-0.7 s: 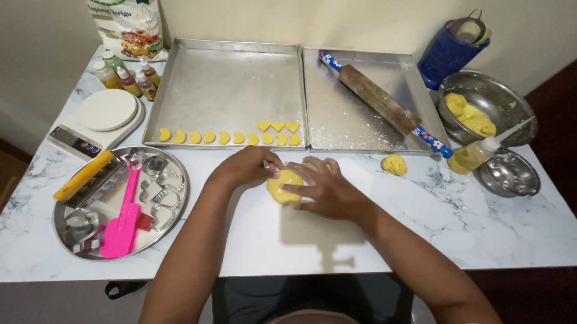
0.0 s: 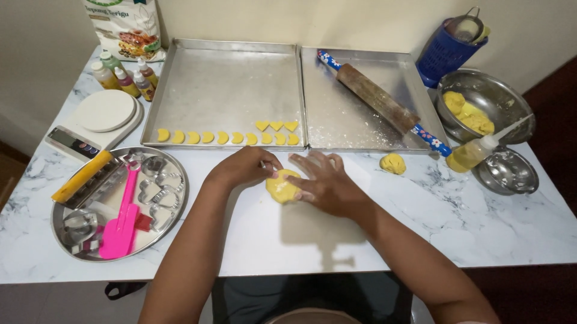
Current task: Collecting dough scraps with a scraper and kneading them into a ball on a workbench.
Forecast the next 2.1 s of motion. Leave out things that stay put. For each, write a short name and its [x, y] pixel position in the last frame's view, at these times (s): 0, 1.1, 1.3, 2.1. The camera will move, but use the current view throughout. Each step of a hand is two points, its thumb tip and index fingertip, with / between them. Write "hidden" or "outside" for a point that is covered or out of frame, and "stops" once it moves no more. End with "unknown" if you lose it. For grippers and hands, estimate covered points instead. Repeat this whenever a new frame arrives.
right hand: [298, 202]/[283, 181] [301, 185]/[297, 178] [300, 193]/[295, 179] [282, 208]/[278, 189]

